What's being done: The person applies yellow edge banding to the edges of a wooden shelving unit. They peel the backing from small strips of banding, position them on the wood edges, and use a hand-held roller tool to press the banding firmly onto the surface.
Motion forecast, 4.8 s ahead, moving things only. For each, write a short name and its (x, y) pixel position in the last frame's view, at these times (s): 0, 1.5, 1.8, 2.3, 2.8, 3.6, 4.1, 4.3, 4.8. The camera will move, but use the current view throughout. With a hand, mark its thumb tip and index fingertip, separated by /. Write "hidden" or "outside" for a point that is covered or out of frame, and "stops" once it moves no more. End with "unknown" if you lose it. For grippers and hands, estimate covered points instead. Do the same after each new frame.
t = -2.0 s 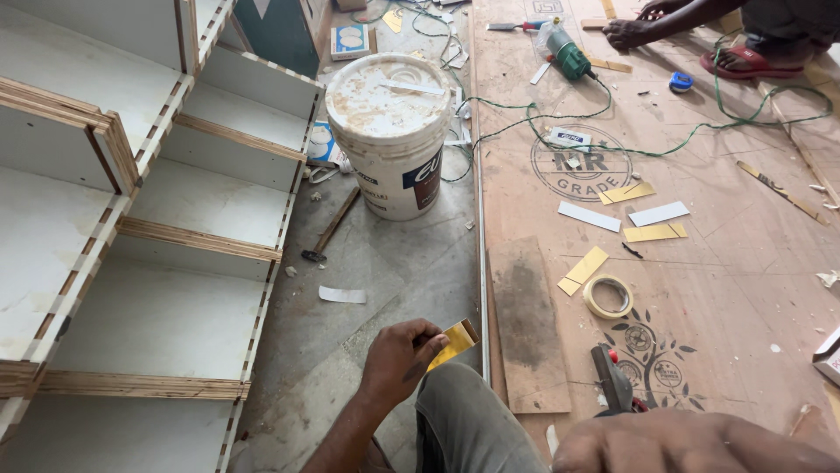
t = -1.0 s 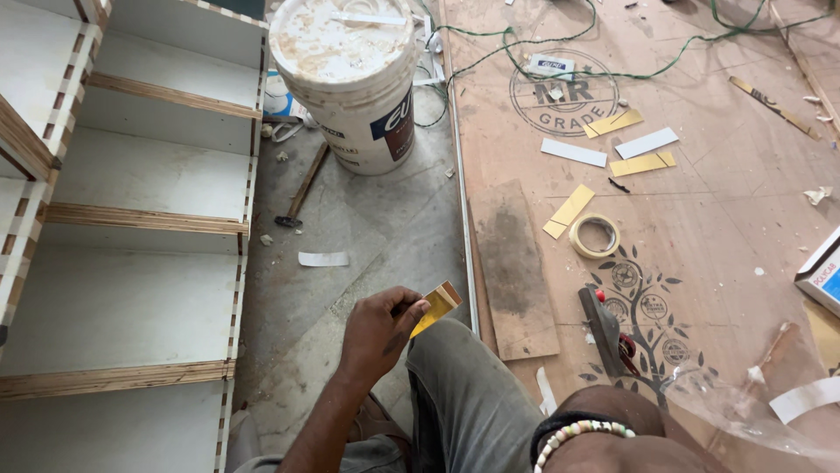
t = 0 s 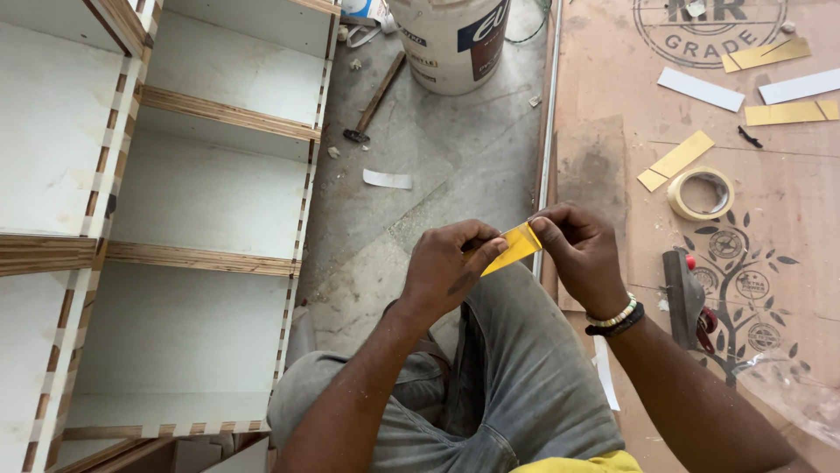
yellow edge banding strip: (511, 248) (511, 253) (505, 242) (510, 253) (501, 280) (543, 288) (540, 283) (536, 284) (538, 278)
left hand: (505, 244)/(496, 238) (506, 247)/(498, 240) (495, 230)/(491, 228) (503, 233)/(497, 232) (506, 234)/(491, 232) (508, 242)/(496, 235) (505, 239)/(505, 232) (521, 254)/(530, 238) (517, 250)/(523, 231)
right hand: (539, 222)/(534, 223) (564, 223)/(555, 233) (546, 244)/(550, 245) (533, 241)/(527, 244) (513, 264)/(517, 263) (534, 258)/(540, 259) (542, 254)/(542, 260) stops

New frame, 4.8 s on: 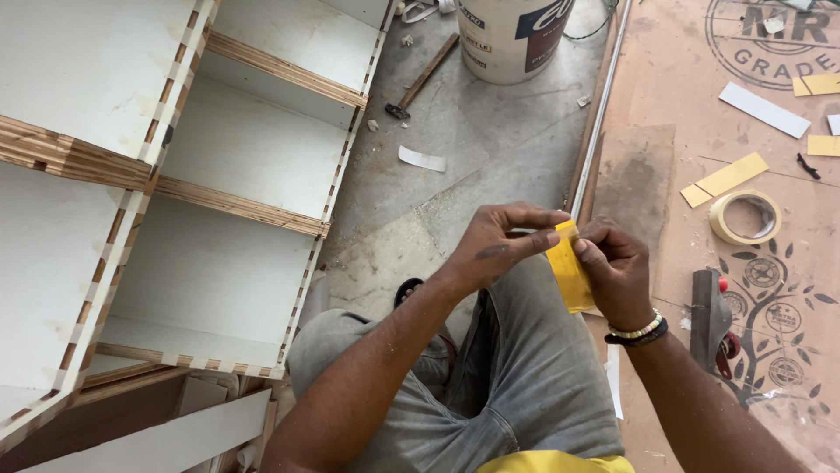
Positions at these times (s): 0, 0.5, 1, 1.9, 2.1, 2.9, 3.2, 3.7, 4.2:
yellow edge banding strip: (571, 268) (569, 257) (559, 216) (535, 183) (493, 202) outside hidden hidden hidden
left hand: (555, 236)/(563, 219) (545, 222)/(536, 225) (553, 228)/(547, 229) (523, 179)/(522, 192) (483, 200)/(488, 209) unknown
right hand: (577, 243)/(579, 251) (584, 229)/(582, 238) (604, 207)/(600, 196) (591, 264)/(618, 238) (593, 268)/(616, 240) (556, 21)/(545, 22) unknown

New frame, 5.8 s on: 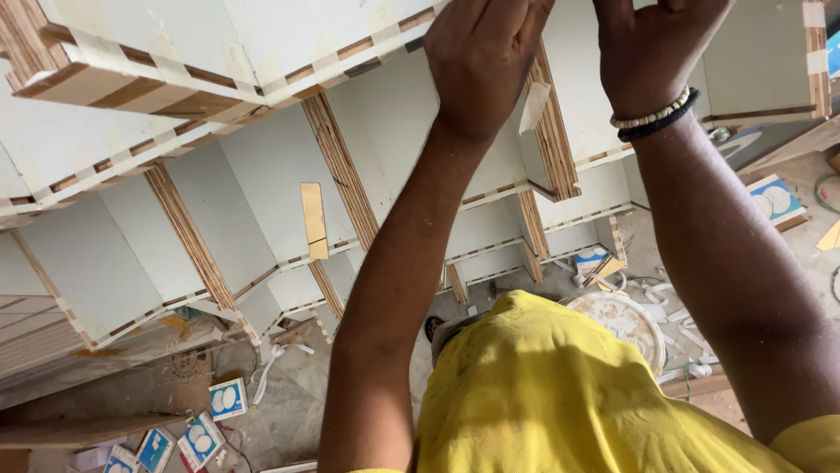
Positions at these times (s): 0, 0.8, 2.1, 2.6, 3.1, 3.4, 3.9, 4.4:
left hand: outside/(531, 2) outside outside outside outside outside outside outside

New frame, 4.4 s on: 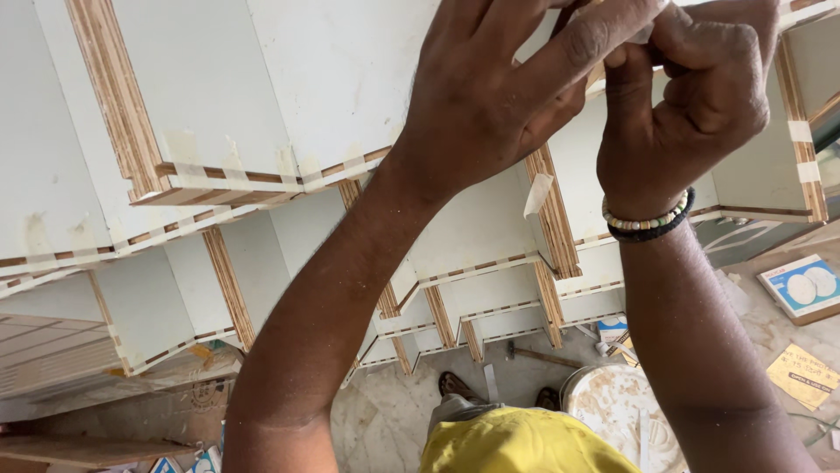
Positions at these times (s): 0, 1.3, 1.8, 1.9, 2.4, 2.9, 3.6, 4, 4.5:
yellow edge banding strip: hidden hidden hidden hidden (621, 27) (595, 39) (572, 106) (563, 426) outside
right hand: (607, 43)/(650, 35) (501, 152)/(575, 133) (479, 153)/(537, 132) (483, 151)/(545, 133) (551, 144)/(623, 120) (636, 27)/outside (596, 81)/(658, 17) outside outside

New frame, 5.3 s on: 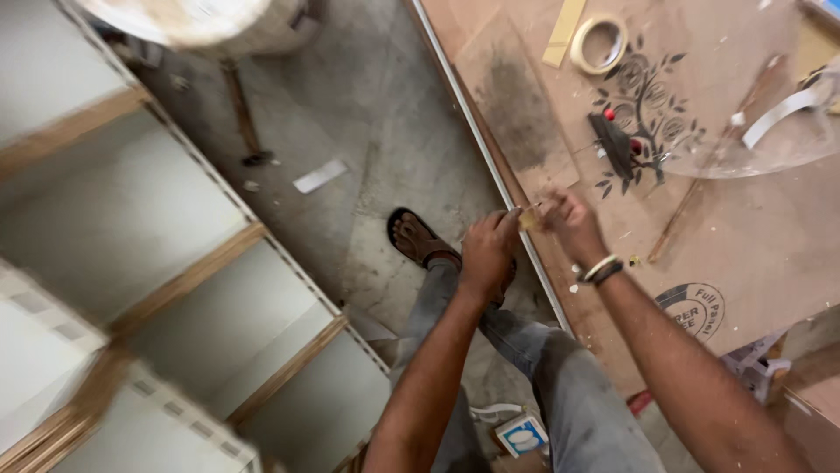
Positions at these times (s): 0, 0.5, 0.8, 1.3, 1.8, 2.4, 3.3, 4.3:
yellow edge banding strip: (529, 218) (526, 128) (532, 107) (522, 124) (540, 132) stops
dark hand plane with red knob: (617, 145) (599, 140) (606, 107) (604, 113) (598, 112) (572, 103) (576, 115) (576, 110)
left hand: (516, 225)/(519, 207) (520, 120)/(522, 117) (534, 125)/(526, 102) (538, 120)/(534, 102) (559, 135)/(559, 114) (565, 140)/(564, 120) (543, 92)/(510, 83) (557, 85)/(515, 76)
right hand: (542, 207)/(546, 190) (587, 142)/(607, 118) (585, 110)/(611, 78) (599, 134)/(623, 90) (591, 135)/(614, 98) (567, 123)/(589, 91) (593, 107)/(588, 111) (589, 90)/(590, 101)

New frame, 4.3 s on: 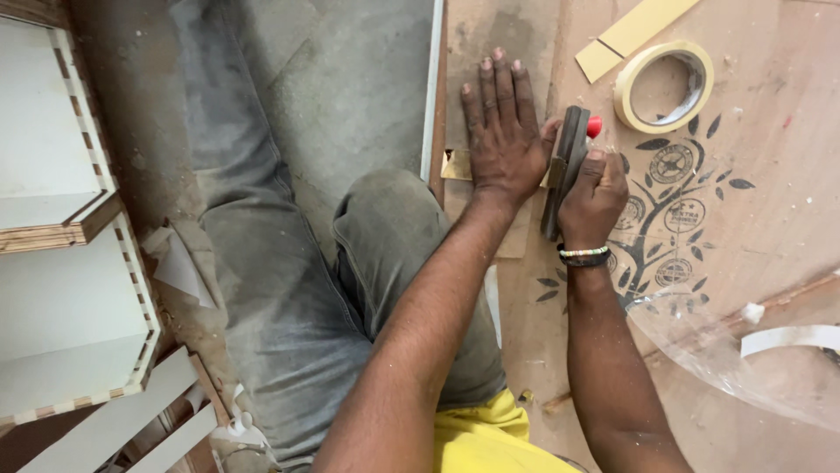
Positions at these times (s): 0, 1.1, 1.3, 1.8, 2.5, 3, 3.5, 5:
dark hand plane with red knob: (566, 171) (576, 147) (562, 188) (565, 181) (577, 143) (574, 154) (570, 160) (583, 107)
left hand: (562, 115)/(515, 59) (561, 117)/(522, 59) (562, 110)/(523, 51) (559, 116)/(526, 57) (538, 180)/(549, 137) (541, 107)/(499, 68) (548, 117)/(513, 69) (547, 112)/(519, 60)
right hand: (597, 150)/(589, 168) (610, 130)/(594, 146) (594, 167)/(583, 183) (595, 166)/(585, 180) (612, 118)/(602, 149) (607, 134)/(597, 156) (604, 142)/(598, 168) (622, 82)/(609, 103)

